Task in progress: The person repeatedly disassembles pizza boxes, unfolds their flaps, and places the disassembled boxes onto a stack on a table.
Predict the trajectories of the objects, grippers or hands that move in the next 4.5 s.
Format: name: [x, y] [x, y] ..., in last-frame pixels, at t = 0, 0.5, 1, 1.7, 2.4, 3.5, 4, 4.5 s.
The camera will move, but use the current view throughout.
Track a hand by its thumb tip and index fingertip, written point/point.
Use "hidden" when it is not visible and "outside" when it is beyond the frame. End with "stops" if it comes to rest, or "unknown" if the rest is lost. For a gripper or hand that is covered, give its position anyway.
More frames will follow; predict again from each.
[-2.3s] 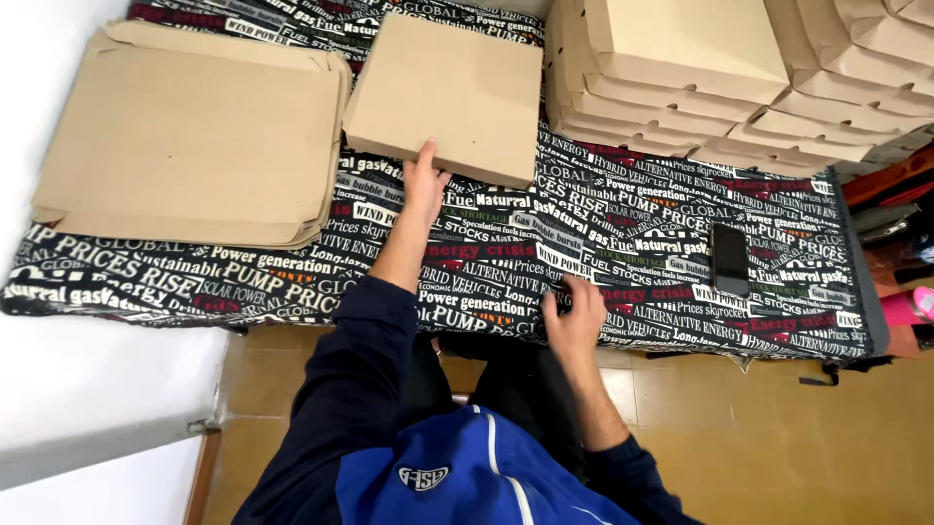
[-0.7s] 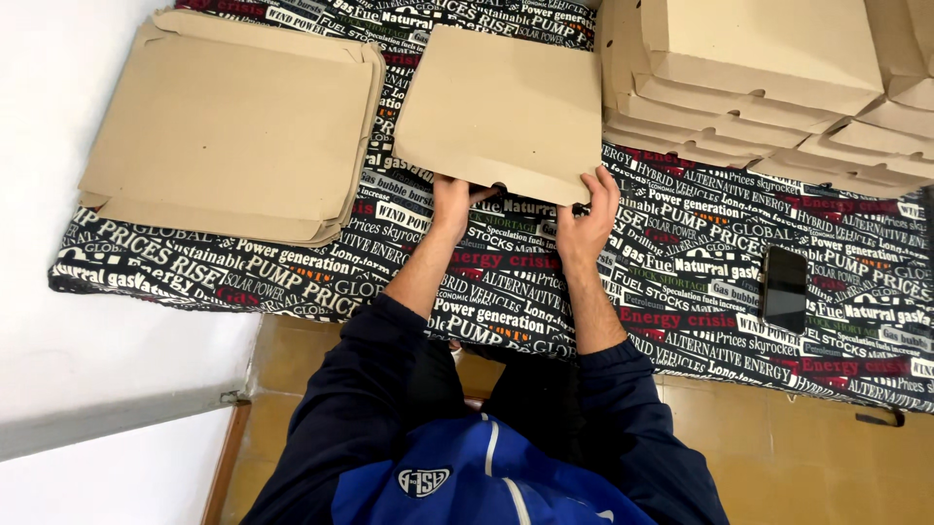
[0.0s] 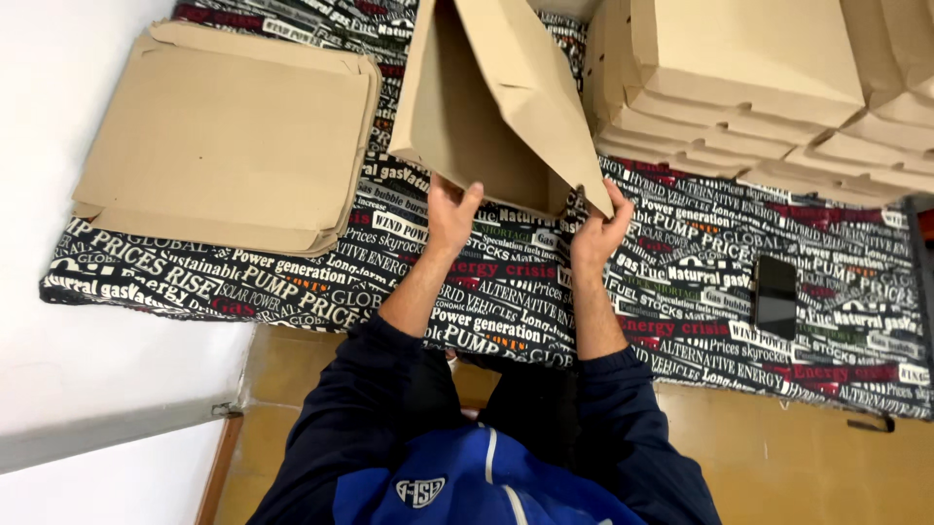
brown cardboard pizza box: [496, 102] [526, 103] [504, 102] [557, 104] [538, 91] [498, 111] stops
left hand: [481, 187]/[456, 159] [392, 165]/[375, 151] [389, 152]/[381, 149] [459, 165]/[470, 179] [448, 163]/[454, 167] [448, 163]/[416, 150] [455, 172]/[427, 153] [379, 130]/[356, 114]
right hand: [606, 195]/[608, 189] [643, 194]/[644, 188] [611, 200]/[630, 189] [566, 210]/[568, 190] [560, 212]/[557, 198] [542, 224]/[570, 181] [557, 213]/[577, 184] [549, 210]/[577, 186]

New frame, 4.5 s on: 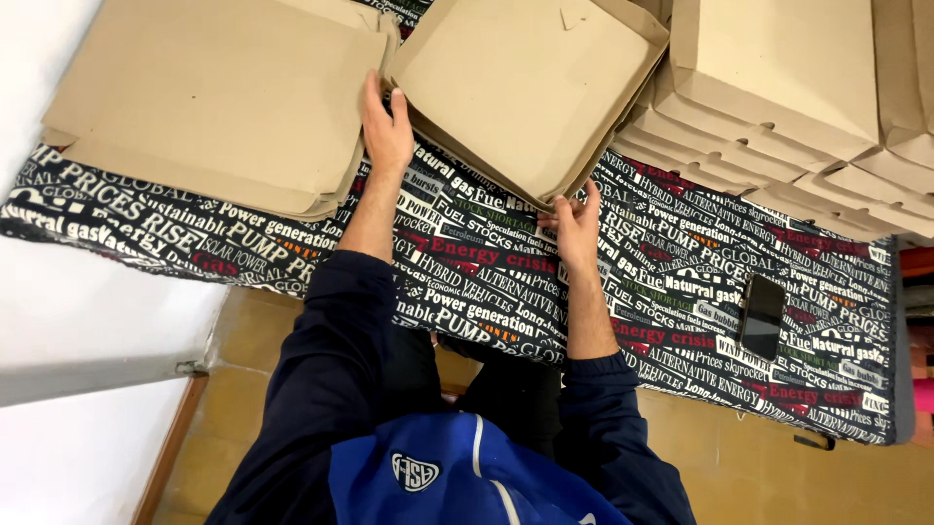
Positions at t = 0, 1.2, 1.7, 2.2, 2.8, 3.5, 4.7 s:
brown cardboard pizza box: [525, 80] [534, 81] [525, 78] [527, 88] [519, 86] [554, 82] [577, 79]
left hand: [394, 89]/[371, 69] [402, 95]/[402, 75] [379, 94]/[365, 77] [386, 97]/[393, 88] [366, 85]/[368, 81] [365, 86]/[374, 56] [420, 103]/[404, 67]
right hand: [561, 199]/[591, 178] [557, 200]/[592, 177] [562, 196]/[593, 170] [558, 197]/[594, 169] [553, 197]/[593, 168] [551, 201]/[598, 165] [565, 210]/[614, 168]

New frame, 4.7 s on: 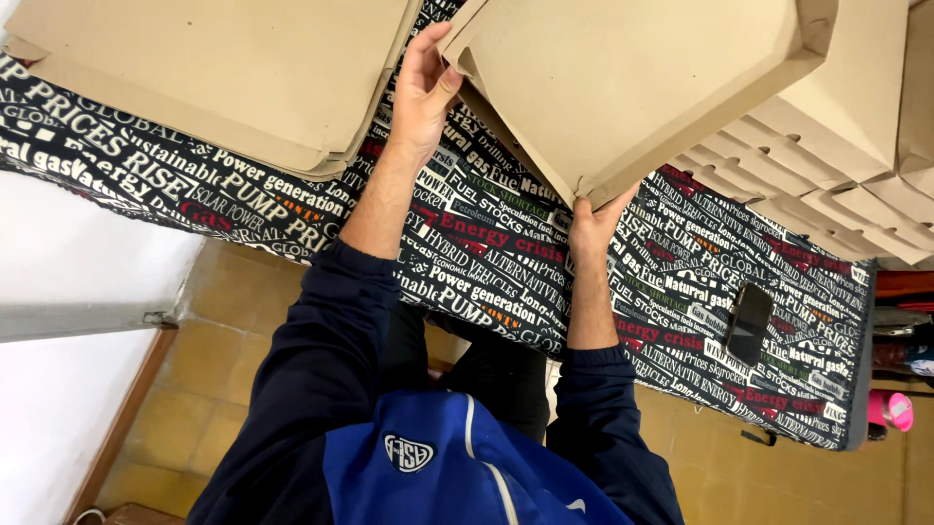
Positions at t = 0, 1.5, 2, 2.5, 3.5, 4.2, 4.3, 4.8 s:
brown cardboard pizza box: [628, 66] [667, 105] [660, 118] [647, 104] [623, 105] [605, 109] [582, 111] [590, 113]
left hand: [461, 68]/[446, 25] [455, 67]/[449, 28] [470, 86]/[476, 69] [500, 91]/[491, 56] [470, 84]/[477, 66] [473, 64]/[488, 70] [479, 72]/[445, 66] [499, 85]/[479, 82]
right hand: [585, 202]/[643, 165] [640, 183]/[654, 171] [656, 190]/[665, 182] [645, 196]/[684, 183] [649, 194]/[680, 177] [653, 213]/[662, 187] [656, 199]/[660, 182] [628, 198]/[666, 177]

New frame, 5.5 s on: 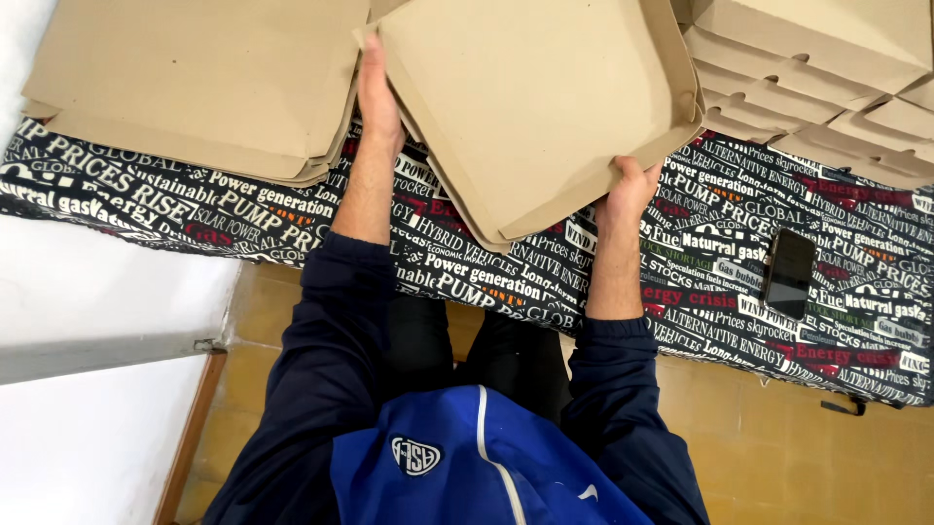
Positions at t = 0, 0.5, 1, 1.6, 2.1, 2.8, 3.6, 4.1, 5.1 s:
brown cardboard pizza box: [533, 95] [533, 105] [528, 109] [526, 111] [530, 125] [565, 119] [555, 84] [515, 86] [519, 95]
left hand: [370, 41]/[384, 30] [400, 53]/[397, 34] [403, 54]/[399, 34] [388, 46]/[379, 28] [394, 53]/[390, 37] [345, 38]/[423, 32] [438, 81]/[439, 68] [410, 58]/[397, 46] [400, 53]/[402, 42]
right hand: [616, 161]/[648, 136] [705, 151]/[709, 128] [690, 150]/[682, 150] [684, 160]/[700, 139] [768, 186]/[725, 127] [659, 164]/[702, 124] [719, 155]/[697, 126] [649, 151]/[657, 119] [655, 149]/[670, 134]

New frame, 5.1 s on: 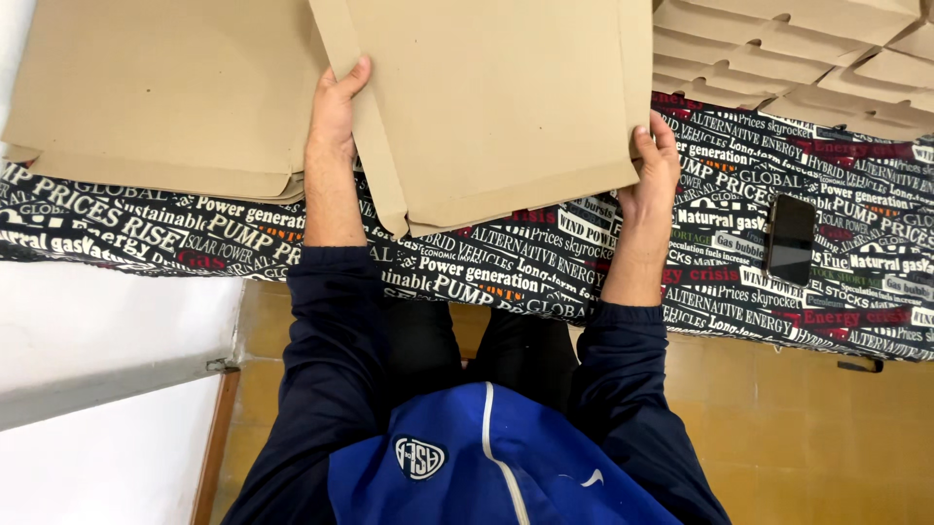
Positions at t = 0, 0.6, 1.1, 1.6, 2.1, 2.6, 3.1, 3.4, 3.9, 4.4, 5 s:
brown cardboard pizza box: [493, 88] [445, 82] [359, 91] [184, 84] [190, 75] [174, 67] stops
brown cardboard pizza box: [795, 15] [795, 15] [795, 15] [795, 15] [795, 15] [795, 15] [795, 15] [795, 15] [795, 15] [795, 15] outside
small cardboard scrap: hidden hidden hidden hidden [536, 149] [560, 156] [579, 162] [574, 168] [561, 160] [498, 51] outside
left hand: [367, 58]/[369, 46] [330, 80]/[325, 67] [226, 135]/[227, 130] [148, 170]/[140, 173] [155, 151]/[141, 173] [523, 115]/[514, 101] [544, 141]/[546, 135] [546, 142]/[550, 136] [558, 159]/[562, 154] [547, 140]/[557, 120] [551, 135]/[560, 128]
right hand: [636, 129]/[650, 112] [605, 120]/[605, 107] [565, 143]/[560, 118] [576, 137]/[568, 121] [580, 139]/[571, 122] [584, 131]/[583, 122] [590, 148]/[606, 139] [567, 174]/[586, 164] [567, 149]/[568, 138] [599, 132]/[605, 126] outside

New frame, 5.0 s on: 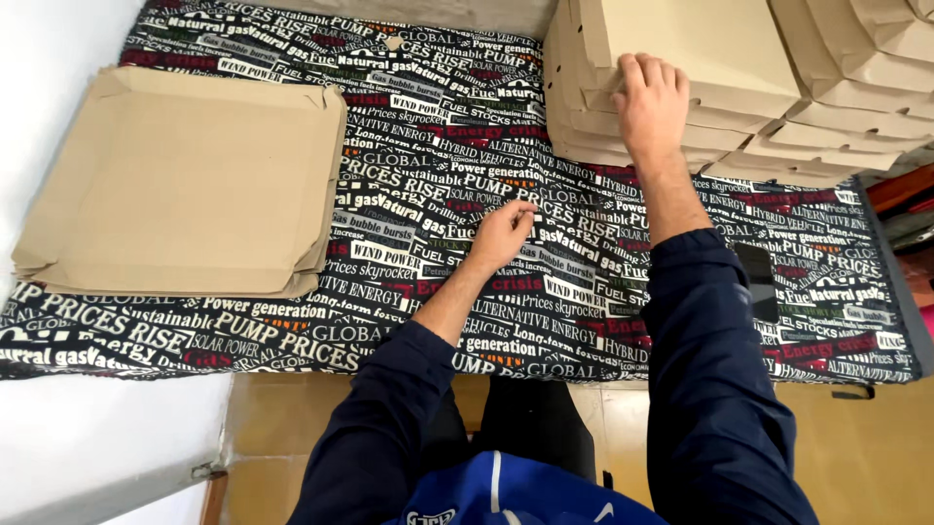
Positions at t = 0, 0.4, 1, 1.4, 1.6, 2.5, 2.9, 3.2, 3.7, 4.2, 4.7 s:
brown cardboard pizza box: [689, 44] [693, 48] [676, 53] [577, 102] [563, 122] [553, 257] [538, 310] [455, 339] [480, 336] [468, 342] [482, 339]
left hand: [531, 217]/[538, 209] [531, 214]/[538, 207] [529, 207]/[535, 201] [494, 174]/[515, 176] [483, 178]/[499, 174] [443, 247]/[400, 223] [295, 350]/[244, 317] [340, 323]/[302, 296] [377, 332]/[361, 309] [408, 408]/[389, 380] [426, 391]/[417, 373]
right hand: [612, 95]/[625, 53] [628, 98]/[617, 56] [614, 127]/[593, 94] [521, 206]/[508, 194] [514, 231]/[496, 223] [658, 264]/[677, 257] [768, 283]/[773, 266] [597, 324]/[597, 319] [585, 327]/[601, 300] [594, 333]/[580, 318] [619, 323]/[659, 312]

